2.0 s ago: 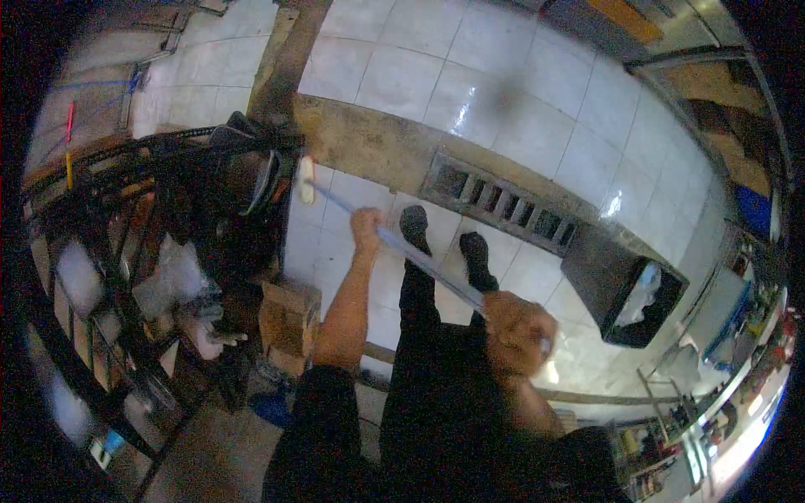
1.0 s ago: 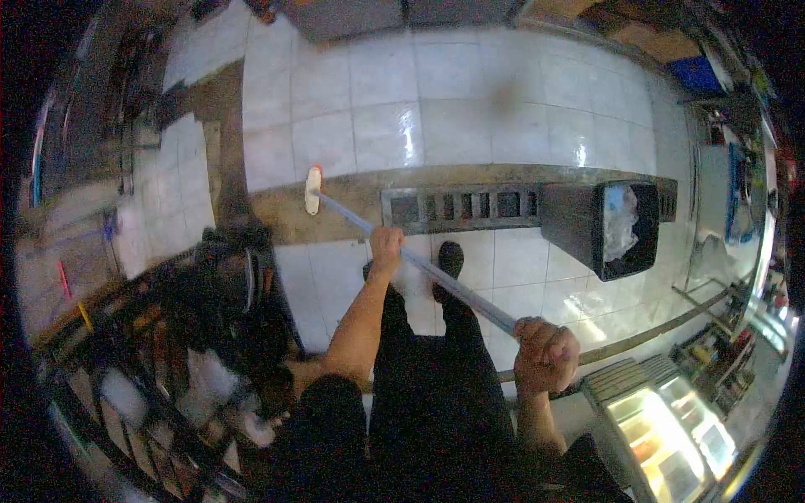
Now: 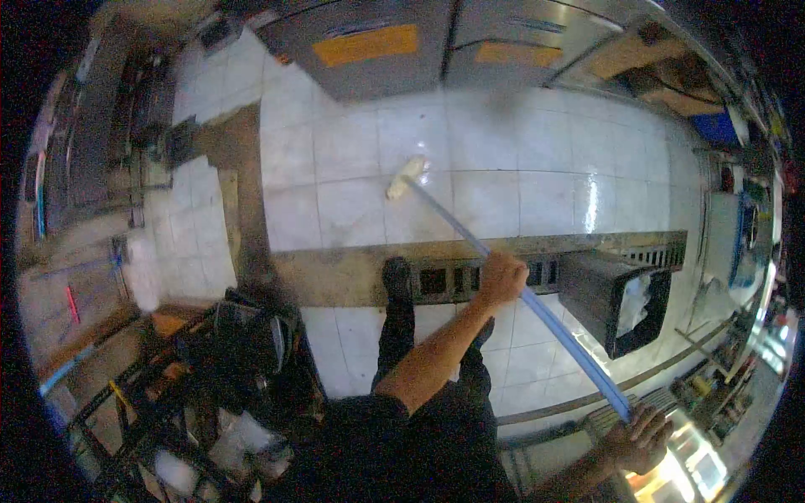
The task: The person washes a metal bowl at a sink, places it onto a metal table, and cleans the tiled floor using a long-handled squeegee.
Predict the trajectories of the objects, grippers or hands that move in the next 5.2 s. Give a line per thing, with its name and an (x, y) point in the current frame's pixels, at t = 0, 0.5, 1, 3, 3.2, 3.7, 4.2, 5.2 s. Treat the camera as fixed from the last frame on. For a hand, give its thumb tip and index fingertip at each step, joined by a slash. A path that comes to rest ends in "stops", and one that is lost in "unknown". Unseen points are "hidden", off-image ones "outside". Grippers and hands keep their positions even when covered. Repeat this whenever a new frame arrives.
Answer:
long-handled floor squeegee with pale yellow head: (493, 262) (300, 233) (294, 302) (217, 155) (240, 151) (219, 98) (199, 63) (175, 16)
left hand: (519, 274)/(509, 278) (357, 227)/(351, 230) (338, 283)/(335, 287) (266, 163)/(263, 165) (290, 165)/(287, 169) (265, 113)/(263, 117) (236, 70)/(235, 75) (204, 22)/(204, 27)
right hand: (666, 430)/(661, 421) (379, 433)/(382, 437) (382, 418)/(384, 417) (185, 157)/(187, 169) (204, 125)/(208, 128) (199, 41)/(197, 60) (134, 24)/(138, 36) outside

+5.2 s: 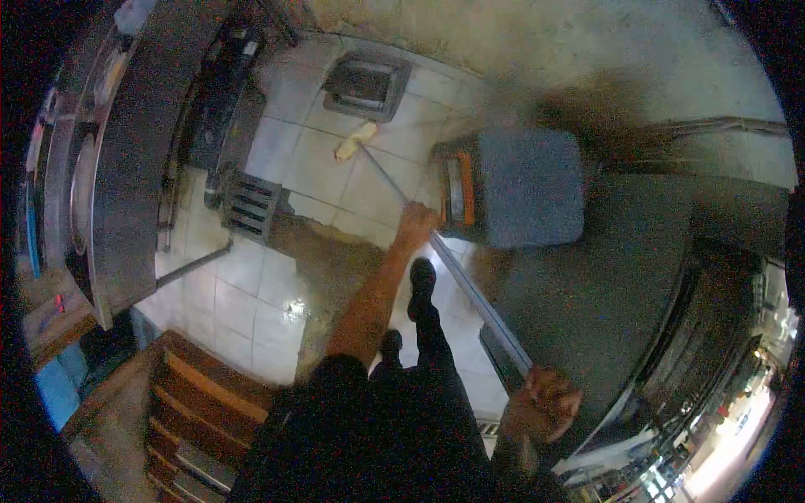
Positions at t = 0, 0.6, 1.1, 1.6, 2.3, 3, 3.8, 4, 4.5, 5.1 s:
long-handled floor squeegee with pale yellow head: (431, 236) (352, 169) (394, 92) (361, 41) (325, 158) (234, 329) (215, 413) (214, 416) (169, 398) (144, 380)
dark gray square plastic tray: (366, 84) (366, 84) (386, 21) (466, 121) (466, 121) (466, 121) (466, 121) (466, 121) (466, 121) hidden
left hand: (435, 219)/(428, 222) (346, 165)/(345, 158) (406, 125)/(404, 126) (382, 59)/(378, 65) (353, 169)/(355, 173) (270, 304)/(279, 306) (239, 385)/(239, 386) (238, 386)/(238, 387) (184, 376)/(190, 378) (159, 363)/(162, 366)
right hand: (577, 405)/(567, 402) (460, 251)/(459, 257) (571, 210)/(601, 234) (535, 27)/(508, 28) outside (184, 304)/(195, 308) (161, 439)/(167, 435) (163, 440)/(169, 435) (122, 409)/(127, 407) (101, 395)/(106, 396)

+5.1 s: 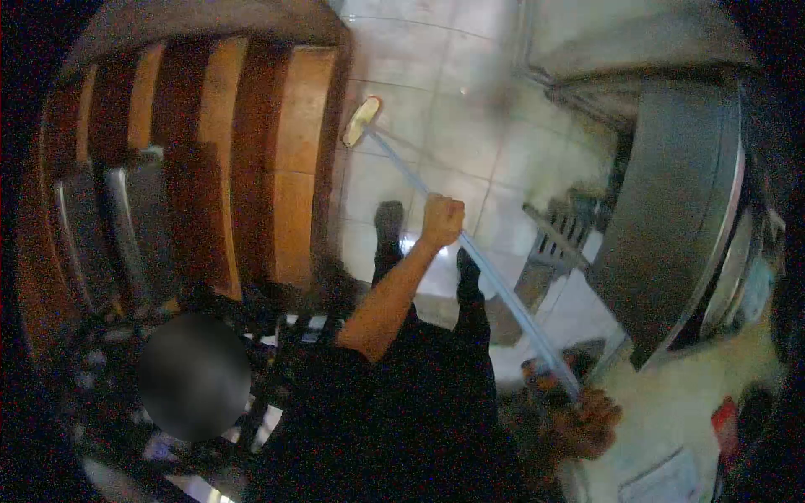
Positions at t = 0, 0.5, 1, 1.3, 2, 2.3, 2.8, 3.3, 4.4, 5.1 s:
long-handled floor squeegee with pale yellow head: (459, 235) (434, 199) (440, 350) (459, 253) (545, 209) (558, 180) (494, 0) outside outside (581, 206)
left hand: (466, 219)/(456, 222) (452, 200)/(443, 204) (457, 341)/(452, 337) (467, 249)/(459, 246) (530, 199)/(520, 197) (540, 181)/(532, 182) (477, 37)/(472, 41) outside outside (567, 214)/(565, 207)
right hand: (616, 433)/(603, 425) (547, 458)/(549, 439) outside (463, 474)/(462, 470) (580, 449)/(574, 441) (630, 460)/(629, 440) (716, 124)/(703, 123) (615, 9)/(606, 19) (708, 21)/(701, 23) (492, 310)/(499, 298)

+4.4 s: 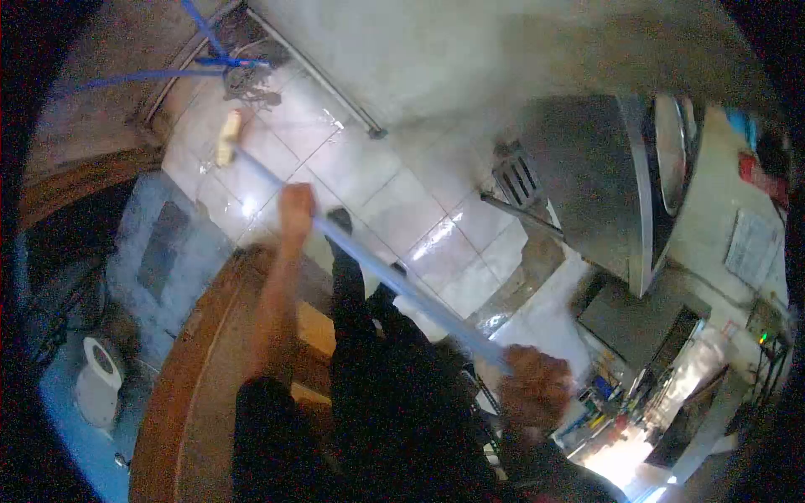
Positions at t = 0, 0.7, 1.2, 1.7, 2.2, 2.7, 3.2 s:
long-handled floor squeegee with pale yellow head: (320, 224) (527, 240) (554, 309) (549, 312) (556, 317) (553, 342) (565, 392)
left hand: (312, 193)/(311, 201) (519, 226)/(514, 221) (524, 287)/(519, 283) (520, 288)/(513, 285) (521, 293)/(514, 289) (525, 328)/(518, 323) (522, 347)/(514, 344)
right hand: (551, 380)/(547, 382) (533, 366)/(532, 359) (563, 432)/(559, 428) (561, 428)/(559, 424) (554, 443)/(549, 439) (550, 458)/(551, 454) (589, 468)/(583, 465)

